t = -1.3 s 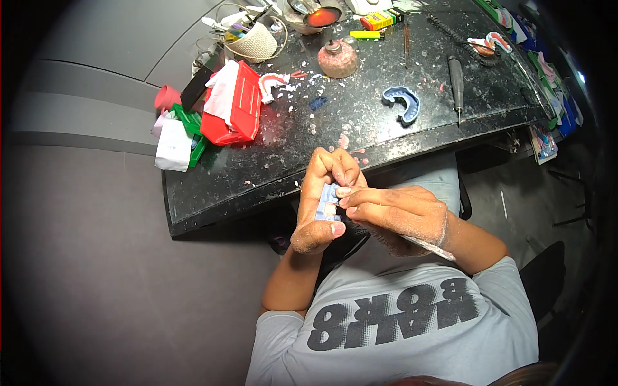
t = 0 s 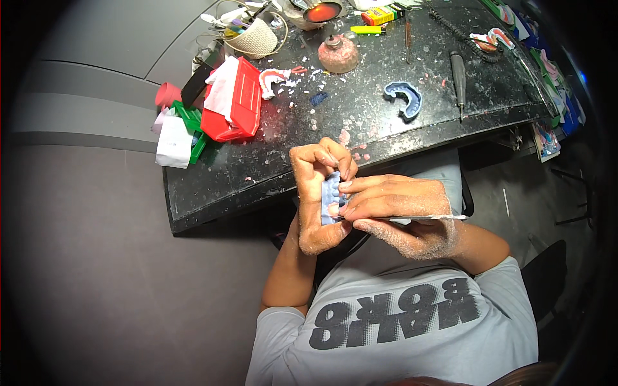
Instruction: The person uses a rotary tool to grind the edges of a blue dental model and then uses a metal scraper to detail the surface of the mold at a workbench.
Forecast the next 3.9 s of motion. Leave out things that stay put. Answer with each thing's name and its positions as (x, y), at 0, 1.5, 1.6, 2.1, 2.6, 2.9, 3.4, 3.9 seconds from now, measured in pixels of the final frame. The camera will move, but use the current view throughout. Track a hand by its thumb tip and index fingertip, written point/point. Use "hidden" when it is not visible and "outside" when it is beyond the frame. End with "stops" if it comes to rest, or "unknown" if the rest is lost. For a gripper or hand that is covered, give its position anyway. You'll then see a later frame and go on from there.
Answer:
light blue dental model: (332, 199) (332, 196) (332, 198) (339, 171) (350, 184) (352, 184) (342, 191) (346, 198)
flat metal scraper: (406, 218) (409, 197) (429, 176) (430, 158) (419, 167) (418, 169) (417, 177) (414, 199)
left hand: (357, 235)/(327, 159) (349, 225)/(325, 154) (339, 222)/(326, 157) (292, 144)/(348, 150) (335, 156)/(381, 176) (338, 154)/(381, 176) (280, 149)/(367, 168) (323, 142)/(364, 185)
right hand: (360, 227)/(353, 216) (372, 212)/(362, 199) (401, 191)/(393, 181) (398, 163)/(395, 156) (385, 167)/(376, 148) (386, 170)/(376, 152) (388, 177)/(380, 158) (380, 205)/(378, 191)

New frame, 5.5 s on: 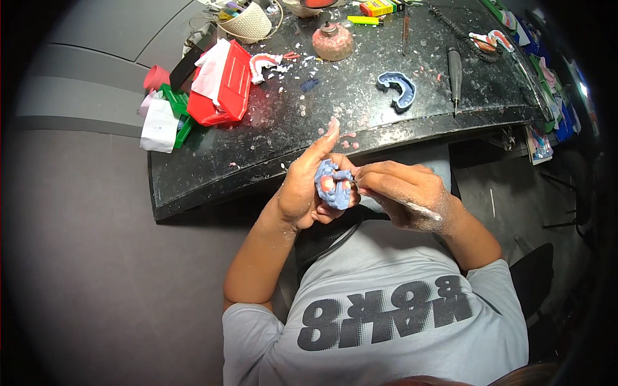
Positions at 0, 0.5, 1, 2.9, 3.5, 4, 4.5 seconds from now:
flat metal scraper: (398, 201) (407, 185) (396, 178) (423, 191) (407, 211) (404, 214) (433, 172)
left hand: (317, 126)/(355, 175) (312, 122)/(351, 172) (317, 124)/(352, 171) (368, 217)/(322, 163) (373, 207)/(337, 175) (359, 202)/(332, 168) (364, 203)/(330, 160)
right hand: (374, 195)/(363, 181) (370, 184)/(366, 174) (363, 186)/(356, 177) (388, 190)/(384, 177) (368, 209)/(363, 192) (367, 209)/(366, 198) (390, 179)/(386, 166)

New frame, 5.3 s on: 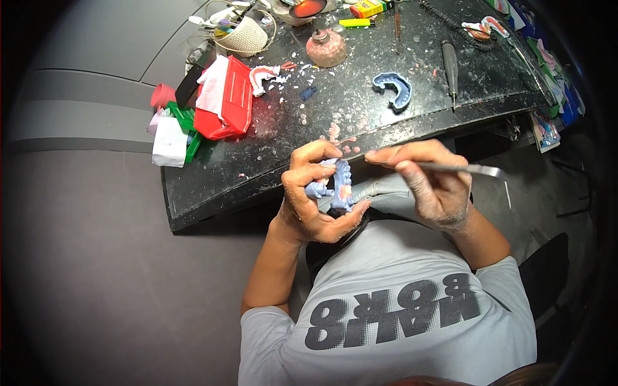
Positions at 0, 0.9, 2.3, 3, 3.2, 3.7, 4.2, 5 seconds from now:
light blue dental model: (333, 185) (337, 184) (336, 180) (337, 177) (336, 176) (335, 173) (325, 183) (330, 185)
flat metal scraper: (433, 167) (406, 196) (406, 172) (402, 178) (403, 171) (406, 142) (401, 212) (392, 206)
left hand: (367, 202)/(329, 169) (358, 199)/(337, 172) (366, 193)/(333, 164) (364, 195)/(336, 165) (365, 193)/(333, 162) (366, 186)/(331, 154) (331, 210)/(322, 158) (330, 214)/(335, 161)
right hand: (395, 169)/(387, 162) (369, 202)/(363, 192) (374, 186)/(368, 184) (371, 187)/(363, 181) (370, 183)/(361, 178) (391, 148)/(377, 151) (367, 214)/(360, 200) (357, 213)/(352, 204)

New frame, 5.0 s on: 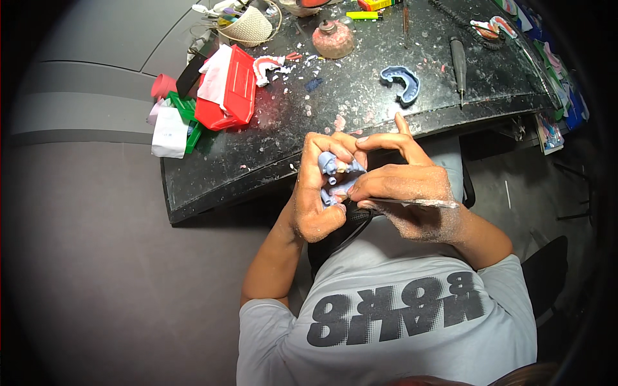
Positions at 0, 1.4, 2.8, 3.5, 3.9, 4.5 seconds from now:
light blue dental model: (337, 178) (342, 177) (333, 160) (334, 151) (335, 150) (340, 155)
flat metal scraper: (401, 202) (400, 202) (419, 170) (396, 212) (395, 214) (399, 210)
left hand: (336, 208)/(343, 153) (255, 169)/(349, 154) (286, 133)/(333, 131) (307, 132)/(329, 130) (304, 135)/(324, 129) (321, 135)/(340, 129)
right hand: (364, 207)/(360, 198) (363, 208)/(361, 198) (383, 168)/(378, 155) (362, 195)/(359, 171) (358, 196)/(355, 174) (369, 198)/(360, 172)

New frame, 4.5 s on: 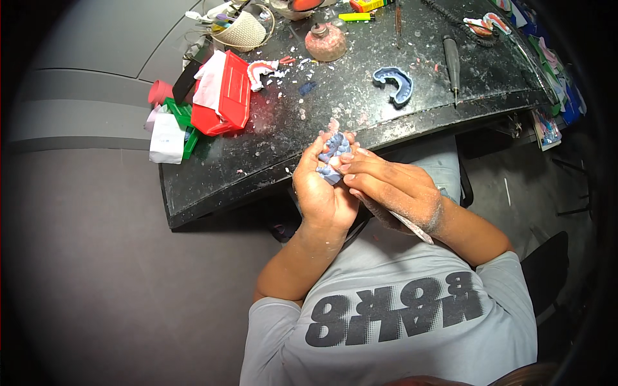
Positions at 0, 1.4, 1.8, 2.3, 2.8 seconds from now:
light blue dental model: (333, 158) (338, 174) stops
flat metal scraper: (393, 212) (397, 219) (395, 221) (394, 223) (403, 203)
left hand: (314, 139)/(333, 132) (336, 151)/(353, 154) (336, 153)/(350, 160) (338, 158)/(356, 161) (329, 150)/(352, 151)
right hand: (362, 200)/(352, 175) (372, 206)/(360, 186) (371, 207)/(359, 186) (370, 206)/(361, 188) (372, 187)/(364, 166)

